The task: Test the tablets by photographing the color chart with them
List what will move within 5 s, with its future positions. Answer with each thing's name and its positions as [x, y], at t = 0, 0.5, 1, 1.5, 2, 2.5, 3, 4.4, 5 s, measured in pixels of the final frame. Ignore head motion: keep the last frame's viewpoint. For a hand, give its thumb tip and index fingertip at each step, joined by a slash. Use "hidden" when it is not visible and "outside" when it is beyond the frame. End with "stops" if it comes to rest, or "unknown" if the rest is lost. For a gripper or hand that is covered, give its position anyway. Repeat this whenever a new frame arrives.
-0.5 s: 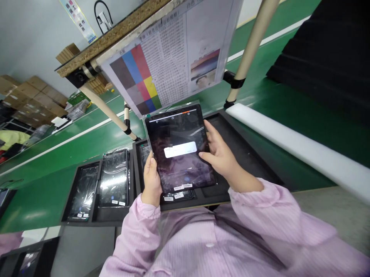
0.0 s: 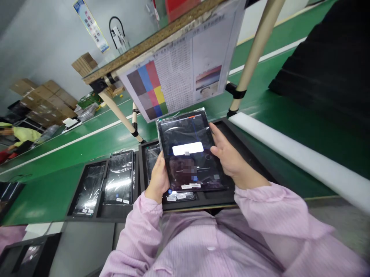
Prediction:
black tablet with protective film: [190, 152] [229, 156] [223, 160] stops
black foam tray: [105, 185] [105, 185] [105, 185] [105, 185] [105, 185] [105, 185] [106, 183] [146, 199] [172, 189]
black tablet with protective film: [90, 188] [90, 188] [90, 188] [90, 188] [90, 188] [90, 188] [90, 188] [121, 194] [135, 188]
black tablet with protective film: [120, 178] [120, 178] [120, 178] [120, 178] [120, 178] [120, 178] [120, 178] [160, 178] [196, 166]
left hand: [164, 157]/[167, 148] [138, 192]/[137, 189] [136, 188]/[135, 186] [161, 176]/[162, 167] [163, 175]/[169, 167] [148, 177]/[148, 169] [136, 184]/[133, 182] [100, 210]/[106, 218] [111, 205]/[112, 207]
right hand: [207, 147]/[207, 124] [231, 138]/[233, 123] [226, 141]/[227, 131] [230, 142]/[228, 132] [252, 132]/[231, 132] [257, 135]/[231, 133] [265, 136]/[236, 133] [193, 195]/[186, 167] [242, 179]/[225, 151]

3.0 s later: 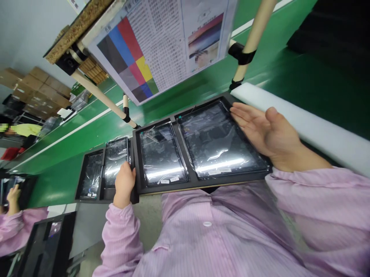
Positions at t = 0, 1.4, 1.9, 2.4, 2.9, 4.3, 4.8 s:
black foam tray: [103, 171] [140, 183] [164, 172] [139, 183] [146, 177] [191, 145] [188, 145]
black tablet with protective film: [91, 175] [121, 179] [132, 173] [115, 181] [121, 179] [158, 154] [158, 154]
black tablet with protective film: [116, 160] [155, 162] [190, 148] [158, 162] [166, 157] [209, 128] [209, 128]
left hand: [133, 169]/[131, 168] [101, 194]/[109, 200] [110, 189]/[112, 191] [96, 198]/[97, 198] [101, 197]/[100, 198] [144, 168]/[139, 157] [152, 175]/[155, 164]
right hand: [268, 107]/[235, 107] [181, 179]/[178, 151] [234, 161]/[221, 129] [188, 181]/[187, 145] [197, 171]/[196, 138] [298, 132]/[318, 113] unknown

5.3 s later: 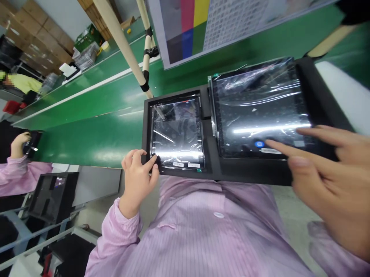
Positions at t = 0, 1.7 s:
black foam tray: [217, 129] [153, 160]
black tablet with protective film: [177, 133] [129, 157]
black tablet with protective film: [260, 110] [188, 137]
left hand: [154, 165]/[157, 158] [105, 173]/[98, 164]
right hand: [294, 157]/[272, 143] [243, 180]/[244, 156]

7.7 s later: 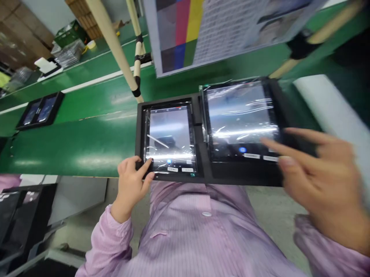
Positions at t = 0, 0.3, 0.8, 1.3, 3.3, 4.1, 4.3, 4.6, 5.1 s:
black tablet with protective film: [169, 140] [169, 140] [169, 140] [169, 140] [225, 94] [224, 92] [224, 92] [221, 92] [212, 93]
left hand: [150, 171]/[150, 160] [149, 137]/[151, 129] [155, 107]/[156, 106] [155, 105]/[157, 102] [195, 154]/[153, 132] [194, 152]/[151, 129] [196, 153]/[151, 129] stops

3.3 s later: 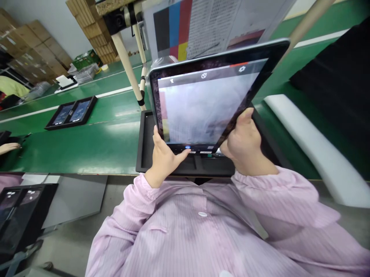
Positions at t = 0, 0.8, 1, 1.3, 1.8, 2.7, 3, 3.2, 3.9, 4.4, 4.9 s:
black tablet with protective film: [208, 104] [207, 103] [208, 102] [206, 103] [200, 103] [200, 105] [199, 105] [199, 105] [199, 106] [200, 105] [180, 126]
left hand: [188, 148]/[155, 127] [187, 147]/[154, 126] [189, 148]/[154, 126] [190, 149]/[154, 126] [189, 148]/[153, 127] [178, 143]/[155, 129] [177, 142]/[154, 129] [185, 146]/[154, 129] [186, 148]/[154, 128] [189, 149]/[154, 128] [148, 139]/[149, 128]
right hand: [257, 107]/[219, 118] [248, 106]/[215, 113] [247, 105]/[215, 112] [244, 105]/[216, 112] [241, 103]/[215, 113] [249, 105]/[214, 114] [249, 105]/[213, 114] [248, 106]/[214, 114] [235, 107]/[214, 115] [245, 104]/[214, 110] [242, 113]/[221, 99]

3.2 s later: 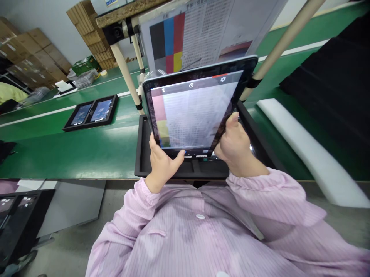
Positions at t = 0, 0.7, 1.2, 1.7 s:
black tablet with protective film: [194, 110] [194, 111] [195, 110] [180, 128]
left hand: [182, 150]/[152, 133] [183, 152]/[151, 132] [186, 152]/[151, 132] [145, 143]/[146, 132]
right hand: [238, 111]/[208, 118] [227, 112]/[208, 120] [235, 110]/[208, 115] [233, 118]/[214, 104]

